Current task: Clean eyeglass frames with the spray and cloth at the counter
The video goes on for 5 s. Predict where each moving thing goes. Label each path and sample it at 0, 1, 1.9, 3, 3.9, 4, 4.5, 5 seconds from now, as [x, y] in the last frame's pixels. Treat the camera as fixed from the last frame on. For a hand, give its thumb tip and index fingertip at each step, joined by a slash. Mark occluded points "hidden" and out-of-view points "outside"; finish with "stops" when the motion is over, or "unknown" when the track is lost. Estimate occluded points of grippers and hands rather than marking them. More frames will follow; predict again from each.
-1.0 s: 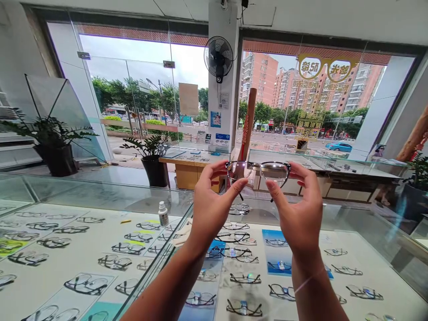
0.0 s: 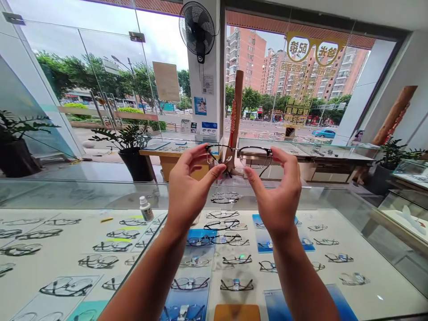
black-rimmed eyeglasses: [238, 157] [239, 161] [239, 181] [238, 182] [240, 164] [237, 165] [228, 183] [231, 200]
small plastic price tag: [237, 167] [235, 166] [234, 186] [231, 183] hidden hidden hidden hidden
left hand: [226, 166]/[208, 145] [236, 174]/[210, 149] [229, 191]/[216, 158] [231, 192]/[226, 162] [242, 173]/[240, 177] [241, 171]/[239, 174] [227, 183]/[225, 186] [225, 200]/[225, 202]
right hand: [251, 166]/[270, 149] [269, 155]/[266, 156] [244, 176]/[247, 187] [241, 184]/[243, 184] [243, 170]/[241, 172] [240, 172]/[239, 173] [252, 169]/[249, 171] [238, 170]/[248, 187]

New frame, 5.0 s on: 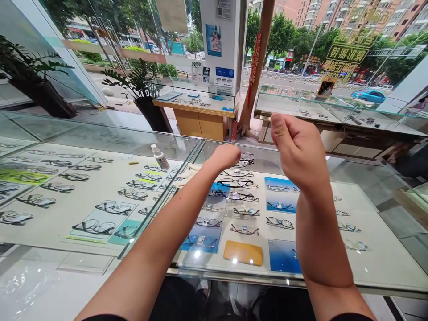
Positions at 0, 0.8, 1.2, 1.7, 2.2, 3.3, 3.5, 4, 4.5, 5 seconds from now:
black-rimmed eyeglasses: [243, 160] [244, 159] [244, 157] [244, 143] [274, 100] [262, 109] [256, 108] [263, 111] [273, 120] [227, 96]
left hand: [237, 159]/[237, 161] [238, 161]/[240, 160] [234, 162]/[239, 163] [234, 149]/[244, 145] [254, 133]/[274, 108] [263, 113]/[258, 118] [257, 111]/[253, 119] [257, 119]/[257, 126] [264, 124]/[264, 128] [230, 93]/[230, 104]
right hand: [270, 112]/[275, 146] [263, 132]/[263, 127] [266, 129]/[261, 129] [279, 125]/[270, 119] [265, 118]/[266, 127] [270, 120]/[269, 128] [287, 111]/[282, 118] [298, 111]/[307, 110] [277, 120]/[282, 103] [292, 115]/[311, 94]

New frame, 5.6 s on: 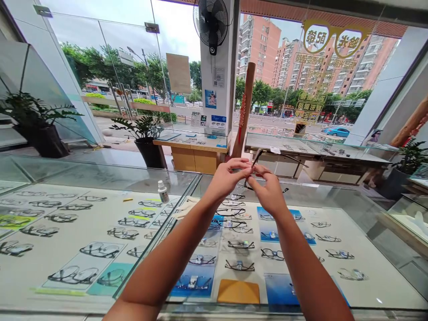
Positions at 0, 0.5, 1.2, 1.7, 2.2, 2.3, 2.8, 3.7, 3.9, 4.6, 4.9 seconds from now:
black-rimmed eyeglasses: [254, 167] [268, 197] [267, 195] [249, 203] [245, 206] [245, 207] [255, 199] stops
small white spray bottle: [163, 192] [154, 186] [202, 184] [222, 206] [226, 204] [226, 205] [232, 209] [167, 188] [162, 194] stops
beige cleaning cloth: [187, 208] [187, 208] [187, 208] [187, 208] [187, 208] [187, 208] [187, 208] [187, 208] [187, 208] [203, 206] [202, 203]
left hand: [255, 170]/[254, 171] [183, 179]/[166, 169] [204, 175]/[208, 182] [221, 189]/[227, 208] [234, 198]/[230, 211] [234, 198]/[230, 211] [240, 204]/[237, 216] [175, 191]/[172, 189] [170, 196]/[167, 193] [200, 212]/[201, 203] [197, 206]/[198, 205]
right hand: [249, 175]/[246, 167] [263, 195]/[257, 194] [264, 196]/[257, 195] [246, 205]/[240, 209] [243, 208]/[235, 213] [242, 209]/[235, 214] [252, 200]/[245, 203] [257, 198]/[251, 200] stops

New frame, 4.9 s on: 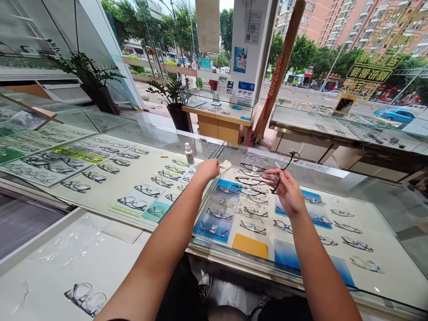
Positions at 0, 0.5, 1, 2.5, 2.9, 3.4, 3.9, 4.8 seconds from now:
black-rimmed eyeglasses: [282, 172] [282, 172] [275, 175] [276, 179] [281, 177] [281, 180] [288, 181] [266, 186]
beige cleaning cloth: [224, 167] [225, 161] [238, 167] [251, 188] [250, 193] [251, 192] [237, 175] [248, 183]
left hand: [218, 170]/[219, 170] [229, 155]/[227, 158] [241, 153]/[235, 161] [245, 183]/[254, 169] [258, 178]/[262, 177] [257, 174]/[256, 184] [236, 148]/[242, 160] [247, 162]/[244, 170]
right hand: [280, 171]/[272, 173] [280, 171]/[271, 173] [272, 175]/[263, 179] [273, 182]/[263, 185] [278, 177]/[268, 181] [279, 180]/[270, 186] [290, 182]/[280, 188] [263, 184]/[254, 191]

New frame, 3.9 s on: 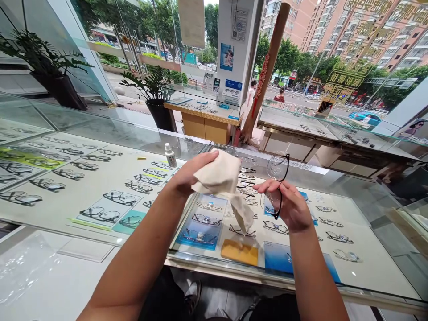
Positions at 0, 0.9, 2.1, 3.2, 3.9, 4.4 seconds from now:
black-rimmed eyeglasses: [278, 185] [256, 190] [248, 193] [247, 192] [249, 194] [251, 192]
beige cleaning cloth: [224, 181] [236, 190] [237, 200] [236, 200] [251, 178] [249, 179]
left hand: [223, 151]/[230, 163] [235, 165]/[232, 174] [250, 180]/[236, 181] [248, 176]/[232, 187] [251, 180]/[242, 192] [252, 185]/[247, 188]
right hand: [280, 186]/[271, 193] [252, 189]/[243, 196] [245, 192]/[236, 201] [243, 191]/[236, 200] [245, 193]/[235, 202] [248, 191]/[240, 202]

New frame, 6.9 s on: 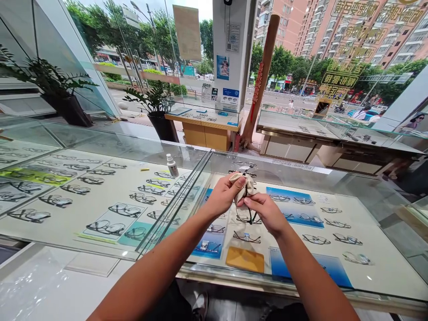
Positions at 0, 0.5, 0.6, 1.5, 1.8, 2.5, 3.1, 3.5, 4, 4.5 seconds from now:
black-rimmed eyeglasses: [248, 198] [252, 193] [251, 193] [251, 195] [252, 195] [251, 196] [248, 199] [278, 186] [264, 184] [264, 183]
beige cleaning cloth: [242, 185] [244, 184] [244, 185] [243, 185] [245, 185] [244, 185] [244, 187] [249, 189] [252, 203] [254, 198]
left hand: [247, 178]/[244, 189] [252, 188]/[247, 185] [252, 187]/[245, 186] [246, 176]/[245, 188] [253, 188]/[248, 186] [247, 177]/[244, 188] [244, 175]/[244, 189] [240, 172]/[249, 179] [258, 192]/[263, 202] [264, 202]/[265, 192]
right hand: [243, 199]/[237, 206] [250, 194]/[244, 200] [248, 195]/[242, 201] [249, 195]/[242, 201] [249, 195]/[243, 202] [248, 196]/[244, 204] [245, 199]/[241, 207] [276, 185]/[269, 193] [262, 184]/[253, 187] [261, 184]/[253, 184]

